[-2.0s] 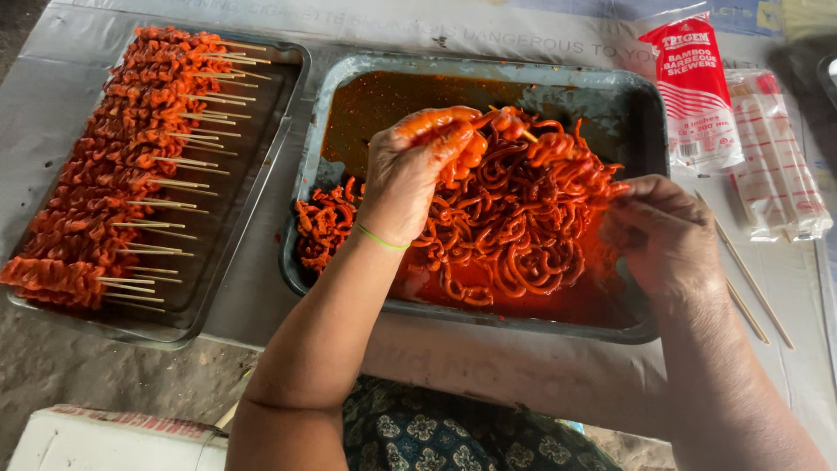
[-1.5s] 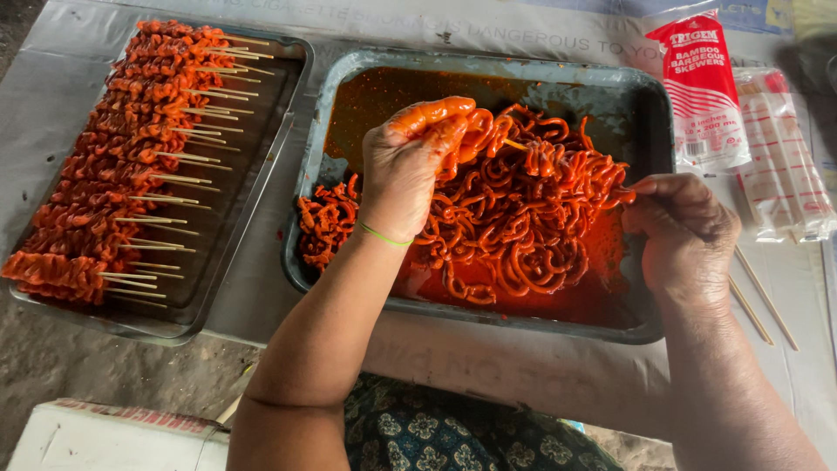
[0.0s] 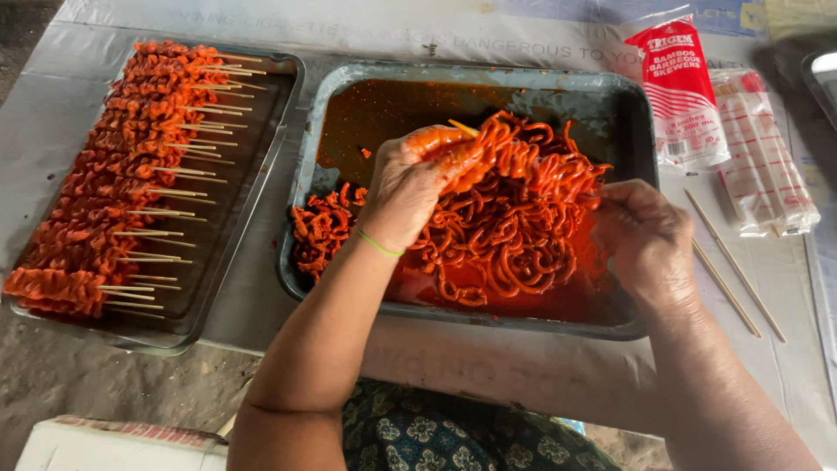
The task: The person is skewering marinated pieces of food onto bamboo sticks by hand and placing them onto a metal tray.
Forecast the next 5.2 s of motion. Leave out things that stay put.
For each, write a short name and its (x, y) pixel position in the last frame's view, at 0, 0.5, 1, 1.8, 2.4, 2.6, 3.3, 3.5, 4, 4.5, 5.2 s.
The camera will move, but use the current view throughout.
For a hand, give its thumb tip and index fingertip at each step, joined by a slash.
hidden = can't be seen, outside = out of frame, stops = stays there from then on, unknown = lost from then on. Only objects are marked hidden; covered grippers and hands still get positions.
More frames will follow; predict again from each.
bamboo skewer loaded with marinated intestine: (534, 166) (547, 172) (545, 167) (542, 166) (545, 164) (545, 164) (539, 165) (533, 157) (512, 162) stops
left hand: (465, 148)/(473, 140) (445, 129)/(455, 122) (451, 134)/(455, 123) (455, 138)/(465, 129) (440, 126)/(445, 116) (440, 127)/(446, 114) (464, 134)/(469, 124) (483, 152)/(485, 133) (470, 139)/(472, 122) (460, 134)/(460, 109) (446, 123)/(446, 110)
right hand: (604, 211)/(598, 199) (621, 209)/(623, 192) (619, 207)/(621, 192) (615, 206)/(613, 195) (626, 207)/(627, 192) (623, 206)/(625, 192) (607, 211)/(616, 206) (603, 200)/(611, 195) (572, 216)/(569, 209) stops

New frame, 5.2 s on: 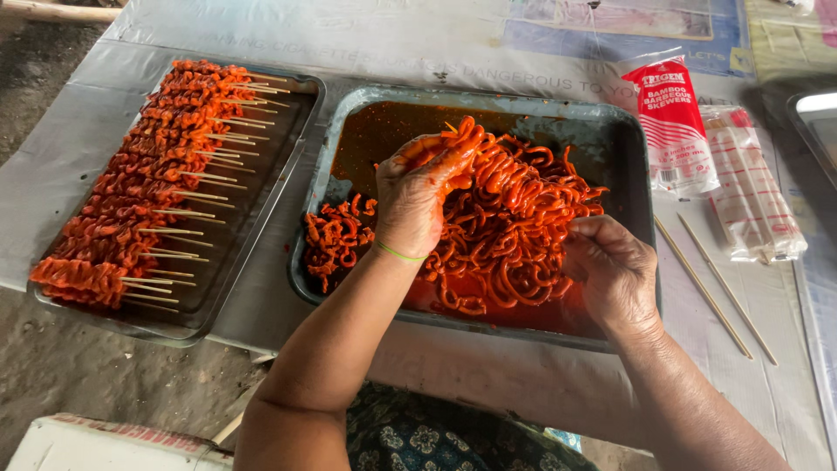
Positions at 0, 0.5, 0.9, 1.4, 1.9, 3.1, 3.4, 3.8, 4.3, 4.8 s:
bamboo skewer loaded with marinated intestine: (515, 182) (511, 181) (509, 181) (506, 182) (504, 183) (500, 179) (498, 181) (498, 180) (495, 180) (488, 180)
left hand: (459, 148)/(459, 138) (454, 149)/(452, 138) (460, 154)/(457, 134) (452, 150)/(454, 137) (448, 148)/(448, 136) (501, 188)/(506, 174) (486, 176)/(489, 155) (512, 200)/(516, 181) (499, 186)/(501, 168) (509, 199)/(510, 186)
right hand: (576, 242)/(571, 231) (574, 241)/(572, 232) (577, 241)/(570, 231) (575, 243)/(569, 232) (579, 243)/(571, 232) (570, 242)/(564, 240) (566, 246)/(559, 242) (567, 244)/(563, 242) (561, 251)/(558, 245) (559, 249)/(554, 247)

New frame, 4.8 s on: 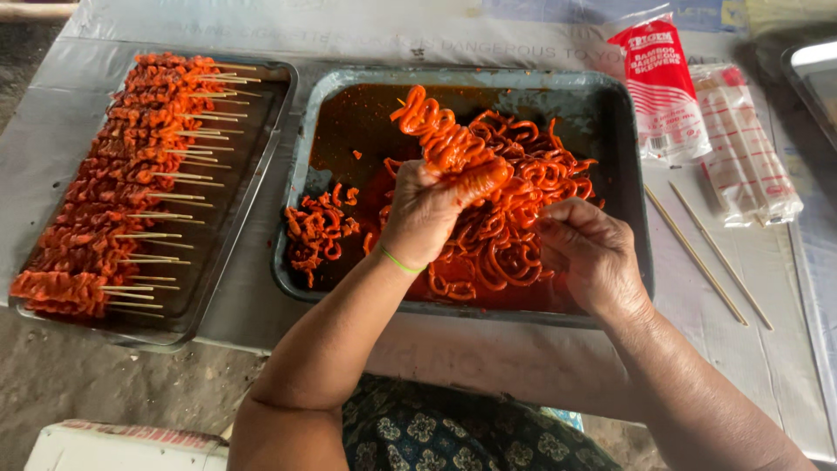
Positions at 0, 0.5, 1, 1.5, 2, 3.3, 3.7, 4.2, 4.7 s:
bamboo skewer loaded with marinated intestine: (468, 157) (473, 153) (476, 147) (471, 150) (467, 158) (487, 155) (485, 164) (492, 164) (509, 180)
left hand: (490, 175)/(491, 162) (499, 199)/(502, 188) (505, 201)/(511, 193) (508, 193)/(513, 179) (520, 208)/(526, 191) (466, 162)/(468, 138) (470, 159)/(470, 127) (498, 189)/(504, 171) (445, 155)/(461, 146)
right hand: (547, 224)/(542, 223) (553, 225)/(547, 220) (553, 220)/(549, 221) (548, 225)/(545, 222) (548, 229)/(544, 223) (564, 219)/(557, 220) (554, 222)/(548, 214) (557, 217)/(550, 217) (580, 215)/(576, 214)

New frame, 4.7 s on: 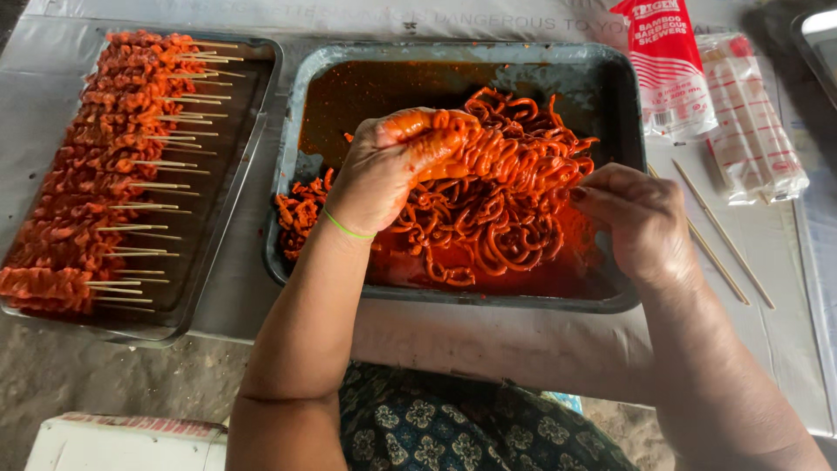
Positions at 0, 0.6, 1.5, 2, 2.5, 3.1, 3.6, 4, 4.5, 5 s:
bamboo skewer loaded with marinated intestine: (510, 160) (499, 136) (106, 198) (47, 277) (56, 271) (25, 253) outside outside stops
thin bamboo skewer: (723, 233) (723, 233) (723, 233) (723, 233) (723, 233) (723, 233) (723, 233) (776, 207) (713, 156) (622, 82)
strand of red marinated intestine: hidden hidden hidden hidden hidden hidden hidden hidden (501, 212) (482, 117)
left hand: (444, 134)/(460, 123) (416, 167)/(392, 99) outside outside outside (102, 199)/(71, 153) (171, 186)/(135, 128) (375, 158)/(376, 130) (501, 242)/(497, 238) (464, 84)/(480, 65)
right hand: (583, 196)/(579, 195) (577, 183)/(570, 175) (179, 192)/(166, 189) (112, 258)/(95, 261) (110, 262)/(95, 271) (102, 257)/(79, 241) (728, 186)/(748, 177) (776, 197)/(759, 197) (657, 86)/(643, 108) (596, 108)/(592, 99)

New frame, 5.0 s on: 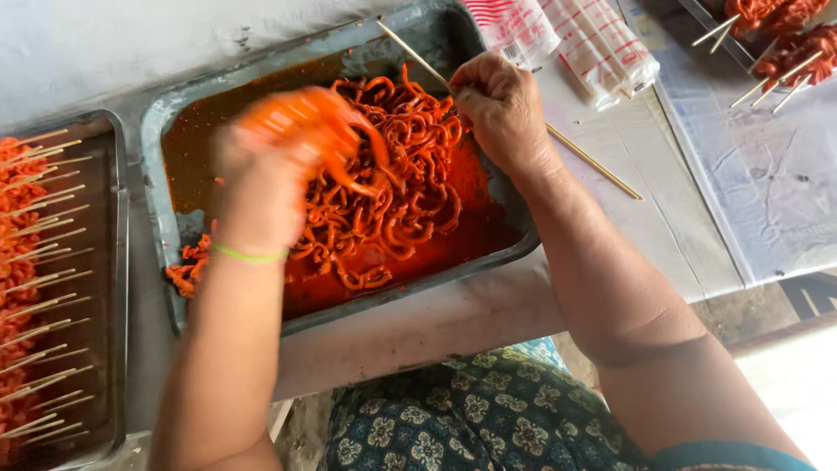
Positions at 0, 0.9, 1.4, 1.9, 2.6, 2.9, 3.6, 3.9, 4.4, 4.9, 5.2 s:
thin bamboo skewer: (451, 89) (425, 94) (407, 115) (380, 159) (379, 182) (380, 186) (377, 195) (376, 195) stops
strand of red marinated intestine: (356, 150) (303, 163) (301, 154) (252, 153) (271, 176) (276, 180) (275, 189) (277, 187) (285, 181) (287, 184) (289, 187)
left hand: (325, 129)/(333, 107) (294, 176)/(307, 163) (305, 155)/(305, 149) (242, 148)/(249, 134) (259, 169)/(261, 155) (266, 174)/(272, 166) (270, 177)/(268, 169) (269, 176)/(270, 170) (268, 177)/(265, 155) (285, 175)/(272, 150) (290, 177)/(273, 150)
right hand: (463, 93)/(457, 86) (454, 103)/(447, 104) (436, 129)/(428, 122) (410, 169)/(398, 161) (397, 188)/(383, 178) (398, 190)/(384, 180) (399, 197)/(384, 189) (398, 197)/(385, 191) (400, 193)/(387, 183) (394, 192)/(381, 185) (389, 193)/(379, 186)

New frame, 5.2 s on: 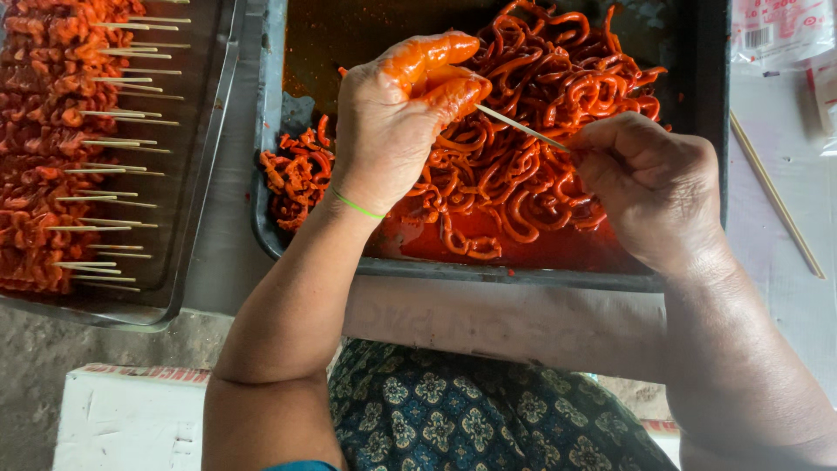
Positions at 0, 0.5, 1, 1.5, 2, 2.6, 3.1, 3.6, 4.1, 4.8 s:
thin bamboo skewer: (549, 140) (553, 136) (564, 122) (559, 118) (575, 113) (578, 113) (572, 111) (596, 92) (579, 99) (565, 98)
strand of red marinated intestine: (466, 105) (470, 98) (505, 66) (522, 83) (496, 82) (496, 75) (530, 82) (503, 60) (478, 66) (507, 73)
left hand: (473, 90)/(469, 47) (482, 80)/(472, 29) (475, 51)/(490, 39) (516, 82)/(532, 66) (470, 56)/(485, 39) (470, 54)/(478, 36) (513, 77)/(522, 54) (476, 59)/(485, 40) (455, 47)/(457, 20) (494, 68)/(499, 48)
right hand: (585, 157)/(577, 143) (584, 155)/(574, 140) (590, 141)/(591, 128) (588, 141)/(585, 129) (599, 139)/(602, 120) (598, 138)/(600, 120) (591, 137)/(593, 117) (632, 122)/(634, 104) (615, 127)/(621, 113) (601, 130)/(607, 116)

